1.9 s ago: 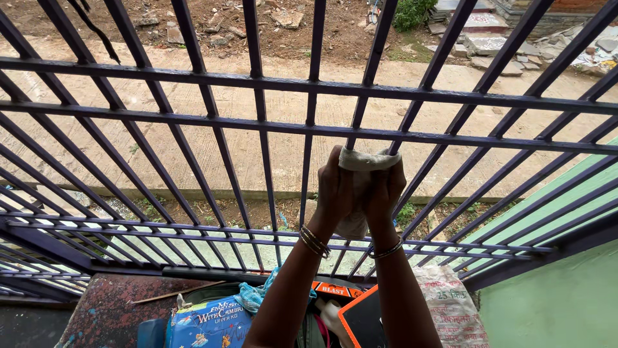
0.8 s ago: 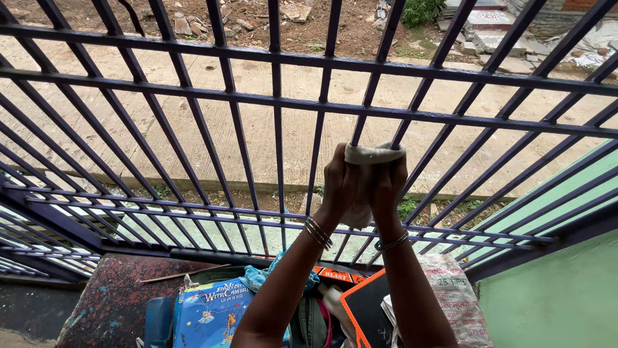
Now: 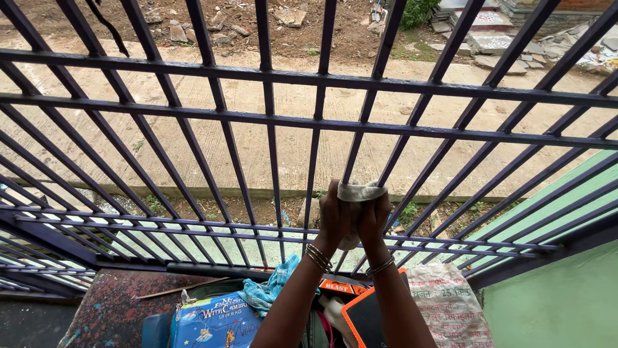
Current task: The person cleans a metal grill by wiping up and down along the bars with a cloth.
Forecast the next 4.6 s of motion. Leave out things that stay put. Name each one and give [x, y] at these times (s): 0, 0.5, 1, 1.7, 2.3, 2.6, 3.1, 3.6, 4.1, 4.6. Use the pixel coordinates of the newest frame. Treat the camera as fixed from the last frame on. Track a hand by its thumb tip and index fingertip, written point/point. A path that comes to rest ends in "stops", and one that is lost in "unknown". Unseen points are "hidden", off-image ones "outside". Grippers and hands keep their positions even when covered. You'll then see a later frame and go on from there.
grey-white cleaning cloth: [359, 197] [354, 208] [379, 152] [358, 199] [378, 160] [361, 194] [355, 203] [353, 214] [374, 165] [376, 164]
left hand: [348, 189]/[346, 186] [345, 205]/[343, 201] [362, 138]/[362, 129] [346, 190]/[349, 193] [362, 149]/[364, 145] [347, 184]/[350, 189] [342, 197]/[346, 199] [340, 214]/[341, 208] [357, 138]/[366, 129] [354, 141]/[364, 135]
right hand: [371, 191]/[367, 190] [361, 208]/[359, 204] [404, 137]/[395, 135] [373, 195]/[365, 194] [405, 148]/[393, 146] [381, 179]/[373, 185] [369, 197]/[363, 198] [362, 214]/[359, 207] [405, 142]/[396, 134] [408, 144]/[395, 140]

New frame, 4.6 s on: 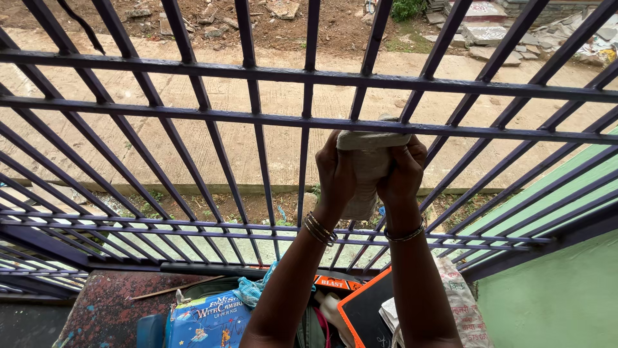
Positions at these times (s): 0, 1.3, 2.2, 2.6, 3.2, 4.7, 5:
grey-white cleaning cloth: [369, 159] [357, 188] [355, 196] [362, 177] [346, 214] [291, 193] [289, 202]
left hand: [345, 137]/[356, 130] [340, 166]/[348, 165] [348, 186]/[346, 181] [349, 158]/[350, 153] [337, 219]/[331, 209] [272, 188]/[266, 170] [277, 196]/[276, 186]
right hand: [401, 139]/[387, 135] [380, 173]/[368, 167] [368, 184]/[365, 180] [384, 163]/[375, 154] [344, 218]/[353, 210] [290, 191]/[298, 183] [293, 202]/[295, 195]

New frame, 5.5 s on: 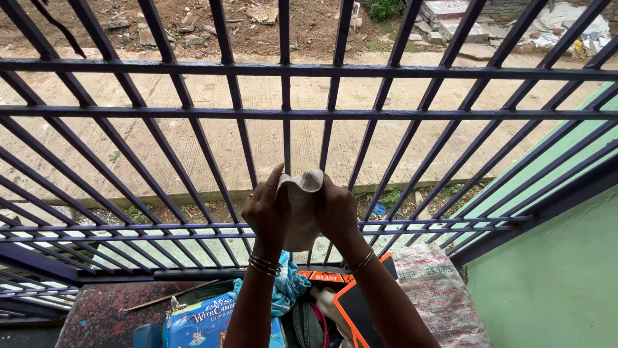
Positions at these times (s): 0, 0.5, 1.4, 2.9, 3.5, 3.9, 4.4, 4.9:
grey-white cleaning cloth: [301, 201] [408, 238] [454, 126] [453, 149] [414, 195] [413, 214] [486, 181] [485, 129]
left hand: [285, 181]/[277, 164] [381, 238]/[358, 192] [443, 126]/[437, 128] [444, 141]/[441, 139] [409, 193]/[405, 191] [389, 202]/[387, 204] [457, 178]/[445, 169] [477, 137]/[469, 126]
right hand: [316, 186]/[317, 185] [435, 201]/[430, 197] [465, 123]/[465, 112] [472, 131]/[461, 128] [422, 193]/[418, 190] [433, 205]/[433, 207] [518, 181]/[518, 168] [502, 126]/[497, 120]

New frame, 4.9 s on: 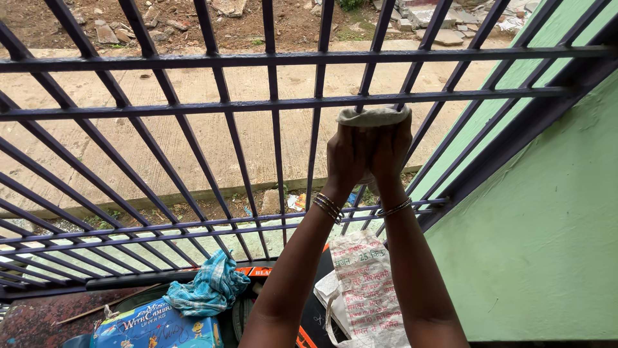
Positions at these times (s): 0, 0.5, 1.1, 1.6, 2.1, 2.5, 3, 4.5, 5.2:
grey-white cleaning cloth: [373, 121] [353, 179] [375, 117] [378, 123] [361, 148] [348, 185] [355, 171] [337, 149] [323, 185]
left hand: [362, 129]/[356, 118] [345, 183]/[344, 177] [364, 113]/[364, 107] [363, 116]/[363, 112] [348, 147]/[350, 141] [342, 186]/[344, 185] [343, 187]/[344, 177] [330, 183]/[332, 170] [336, 184]/[333, 168]
right hand: [389, 118]/[387, 112] [363, 176]/[363, 174] [398, 109]/[391, 100] [403, 109]/[394, 105] [383, 143]/[374, 137] [362, 182]/[357, 181] [371, 151]/[373, 147] [348, 140]/[346, 127] [330, 181]/[330, 176]

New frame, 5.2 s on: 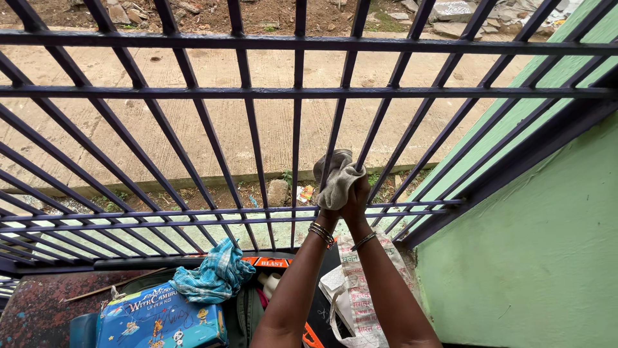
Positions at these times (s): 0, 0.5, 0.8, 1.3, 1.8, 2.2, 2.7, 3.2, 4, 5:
grey-white cleaning cloth: [337, 180] [340, 160] [355, 133] [341, 185] [343, 189] [351, 196] [349, 198] [353, 137] [323, 198] [320, 162]
left hand: [350, 180]/[348, 162] [344, 181]/[341, 165] [340, 176]/[347, 162] [330, 169]/[345, 157] [355, 183]/[351, 169] [346, 175]/[354, 173] [345, 175]/[353, 163] [344, 175]/[350, 177] [293, 183]/[290, 181] [302, 155]/[299, 154]
right hand: [346, 176]/[346, 171] [361, 153]/[355, 134] [371, 118]/[372, 102] [351, 176]/[351, 169] [347, 187]/[351, 178] [340, 196]/[348, 186] [357, 199]/[364, 192] [362, 127]/[381, 113] [355, 183]/[367, 178] [310, 164]/[315, 158]

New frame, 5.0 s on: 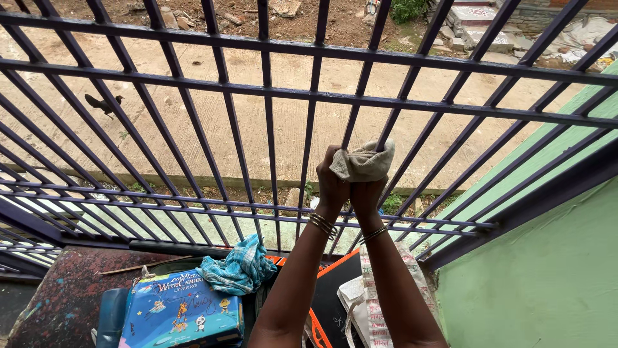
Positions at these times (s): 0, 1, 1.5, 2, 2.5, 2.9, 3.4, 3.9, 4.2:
grey-white cleaning cloth: [363, 163] [357, 143] [367, 119] [376, 117] [353, 172] [351, 168] [358, 150] [347, 187] [364, 147]
left hand: [349, 154]/[345, 153] [346, 150]/[321, 113] [346, 109]/[358, 114] [365, 112]/[358, 106] [345, 167]/[348, 169] [343, 159]/[349, 164] [350, 143]/[354, 149] [341, 182]/[345, 188] [352, 140]/[357, 142]
right hand: [352, 165]/[357, 160] [376, 135]/[371, 126] [389, 111]/[382, 106] [387, 115]/[389, 108] [363, 175]/[362, 170] [363, 172]/[361, 158] [374, 146]/[371, 144] [356, 190]/[352, 186] [374, 147]/[370, 143]

